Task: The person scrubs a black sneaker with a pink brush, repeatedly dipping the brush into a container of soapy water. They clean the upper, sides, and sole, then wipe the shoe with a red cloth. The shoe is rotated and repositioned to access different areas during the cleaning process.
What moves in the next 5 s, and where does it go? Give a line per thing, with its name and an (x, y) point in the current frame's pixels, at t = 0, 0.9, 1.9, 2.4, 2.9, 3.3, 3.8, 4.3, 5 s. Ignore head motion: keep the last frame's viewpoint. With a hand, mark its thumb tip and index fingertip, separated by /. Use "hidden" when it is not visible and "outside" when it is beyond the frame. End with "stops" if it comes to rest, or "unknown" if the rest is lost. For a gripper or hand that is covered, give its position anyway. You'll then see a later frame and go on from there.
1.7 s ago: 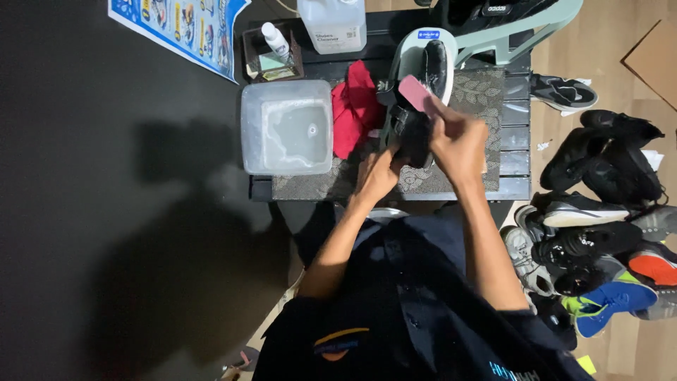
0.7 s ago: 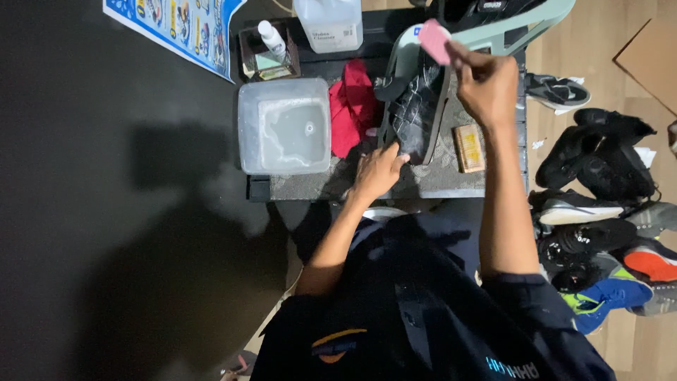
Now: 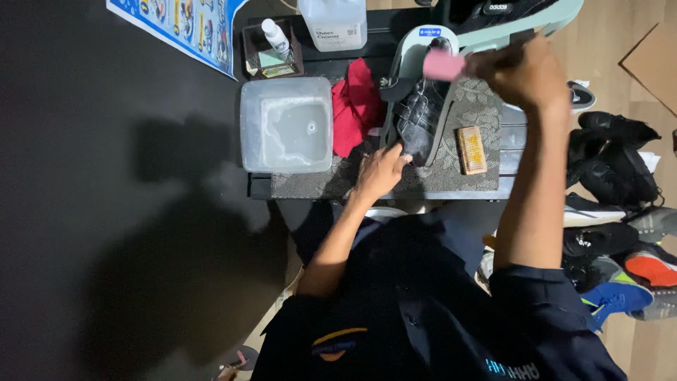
black sneaker with white sole: (423, 106) (427, 104) (427, 103) (422, 102) (425, 100) (421, 98) (418, 103) (420, 94) (414, 95)
pink scrub brush: (455, 67) (470, 12) (478, 38) (478, 52) (474, 90) (459, 100) (450, 62) (430, 95) (433, 124)
left hand: (402, 157)/(395, 162) (403, 161)/(397, 162) (407, 157)/(393, 162) (400, 158)/(394, 162) (402, 157)/(393, 161) (401, 155)/(391, 161) (406, 158)/(389, 158) (407, 158)/(381, 159) (402, 158)/(391, 162)
right hand: (485, 57)/(481, 73) (491, 6)/outside (512, 27)/(510, 28) (519, 32)/(507, 32) (505, 55)/(498, 62) (484, 66)/(480, 67) (459, 41)/(471, 37) (441, 81)/(444, 64) (448, 111)/(445, 104)

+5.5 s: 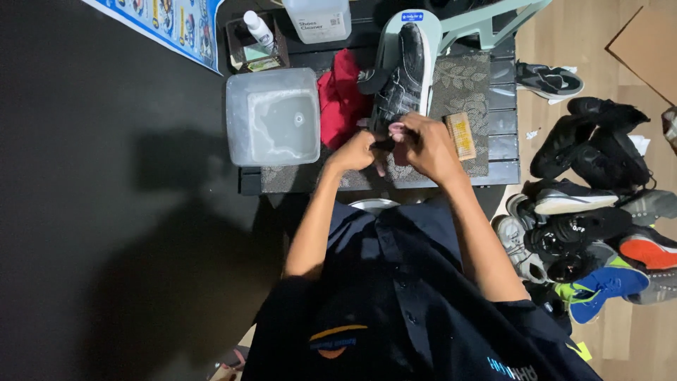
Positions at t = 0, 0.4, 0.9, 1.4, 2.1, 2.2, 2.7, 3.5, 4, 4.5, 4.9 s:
pink scrub brush: (400, 145) (399, 140) (438, 63) (421, 65) (542, 56) (530, 85) (463, 151) hidden hidden hidden hidden
red cloth: (342, 98) (342, 98) (342, 98) (342, 98) (342, 98) (342, 98) (342, 98) (346, 109) (392, 28) (410, 89) (383, 125)
left hand: (378, 156)/(400, 148) (378, 157)/(392, 154) (391, 148)/(374, 147) (388, 148)/(373, 147) (392, 148)/(384, 133) (392, 147)/(374, 145) (377, 140)/(380, 124) (356, 129)/(356, 108) (391, 47)/(408, 22) (407, 137)/(421, 129) (399, 143)/(400, 138)
right hand: (404, 139)/(392, 134) (408, 133)/(392, 127) (452, 40)/(454, 42) (438, 51)/(436, 48) (575, 43)/(580, 37) (551, 52)/(546, 62) (460, 133)/(460, 108) (376, 153)/(431, 97) (384, 147)/(430, 100) (399, 151)/(431, 108) (400, 147)/(428, 102)

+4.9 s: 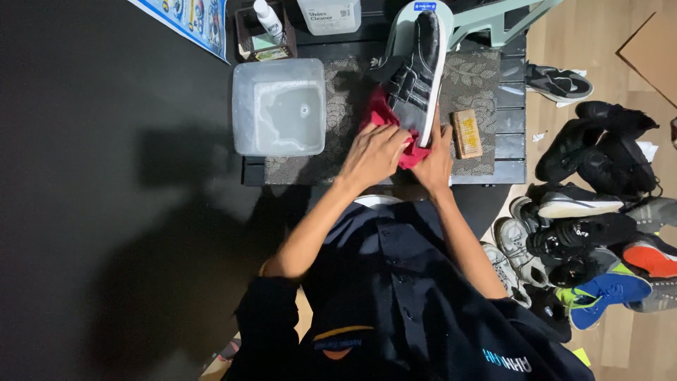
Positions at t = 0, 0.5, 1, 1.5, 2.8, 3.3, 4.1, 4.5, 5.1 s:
black sneaker with white sole: (416, 78) (419, 79) (415, 80) (441, 85) (426, 112) (425, 118) (441, 97) (437, 110) (435, 113)
pink scrub brush: hidden hidden hidden hidden hidden hidden (451, 207) (292, 121) (283, 107)
red cloth: (391, 127) (411, 90) (382, 142) (353, 125) (363, 130) stops
left hand: (406, 145)/(407, 140) (430, 75)/(443, 58) (393, 142)/(400, 146) (423, 136)/(412, 118) (455, 171)/(470, 178) (462, 180)/(468, 185) (438, 212)/(433, 216) (274, 122)/(290, 121) (266, 118)/(273, 113)
right hand: (407, 149)/(437, 105) (396, 143)/(434, 115) (409, 144)/(428, 121) (448, 130)/(469, 104) (422, 130)/(449, 83) (432, 128)/(460, 87) (441, 116)/(484, 65) (439, 123)/(468, 83) (438, 125)/(466, 85)

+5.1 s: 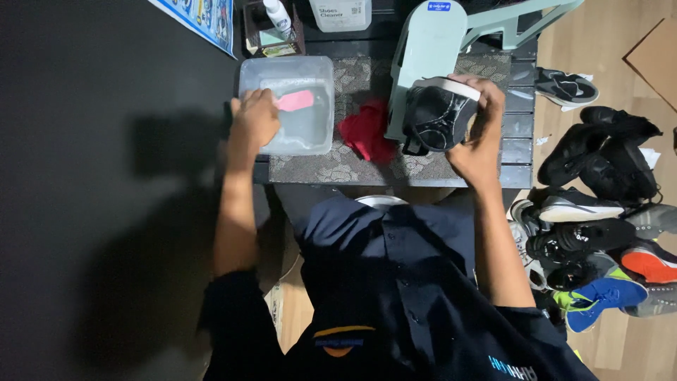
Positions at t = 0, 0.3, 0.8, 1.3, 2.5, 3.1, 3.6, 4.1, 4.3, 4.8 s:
black sneaker with white sole: (439, 114) (440, 115) (433, 93) (440, 97) (440, 85) (444, 82) (444, 77) (441, 84) (433, 89) (436, 92)
pink scrub brush: (284, 103) (257, 111) (345, 103) (413, 90) (429, 113) (398, 115) (400, 102) (426, 124) (410, 54) (411, 90)
left hand: (266, 114)/(273, 109) (247, 117)/(249, 98) (337, 132)/(338, 101) (397, 107)/(398, 89) (418, 127)/(421, 115) (388, 126)/(391, 116) (392, 115)/(392, 105) (415, 134)/(423, 125) (404, 71)/(404, 54) (398, 94)/(411, 87)
right hand: (441, 127)/(472, 87) (431, 119)/(467, 80) (422, 90)/(454, 54) (432, 107)/(456, 57) (434, 88)/(460, 54) (431, 84)/(464, 52) (429, 82)/(461, 49) (434, 101)/(461, 52) (431, 92)/(447, 56) (424, 86)/(445, 58)

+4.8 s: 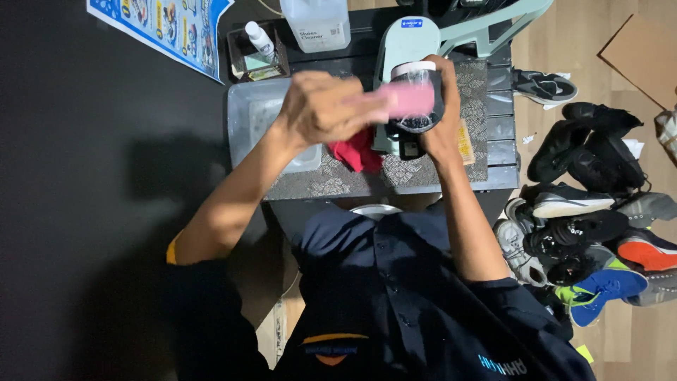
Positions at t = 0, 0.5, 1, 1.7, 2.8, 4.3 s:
black sneaker with white sole: (416, 102) (417, 97) (421, 93) (423, 93) (421, 92) (436, 90)
pink scrub brush: (391, 102) (394, 93) (390, 119) (387, 124) (389, 59) (487, 84)
left hand: (379, 106)/(390, 99) (387, 103)/(388, 93) (384, 130)/(384, 121) (378, 136)/(369, 135) (379, 73)/(381, 58) (414, 130)/(414, 114)
right hand: (404, 97)/(422, 69) (412, 88)/(426, 63) (407, 99)/(432, 61) (418, 90)/(435, 62) (422, 98)/(434, 64) (459, 99)/(470, 48)

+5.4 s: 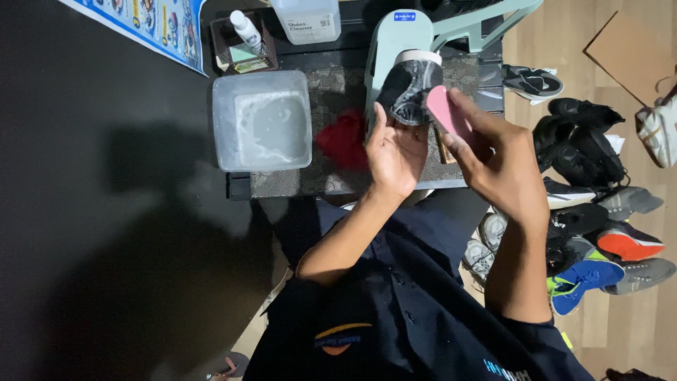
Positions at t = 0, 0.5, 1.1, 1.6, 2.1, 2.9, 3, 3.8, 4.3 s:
black sneaker with white sole: (411, 88) (417, 88) (423, 92) (426, 91) (415, 88) (416, 88) (417, 88) (416, 90) (412, 85)
pink scrub brush: (452, 119) (457, 123) (453, 125) (430, 124) (463, 116) (431, 110) (428, 134) (435, 108) (435, 129)
left hand: (377, 107)/(412, 91) (339, 127)/(414, 91) (359, 122)/(413, 98) (367, 120)/(419, 102) (356, 116)/(405, 92) (364, 120)/(403, 117) (359, 118)/(405, 112) (365, 122)/(409, 105) (359, 116)/(404, 94)
right hand: (445, 137)/(451, 93) (451, 140)/(465, 100) (459, 147)/(461, 135) (440, 145)/(429, 107) (473, 139)/(473, 118) (440, 135)/(434, 104) (436, 162)/(430, 132) (440, 134)/(437, 96) (455, 154)/(446, 126)

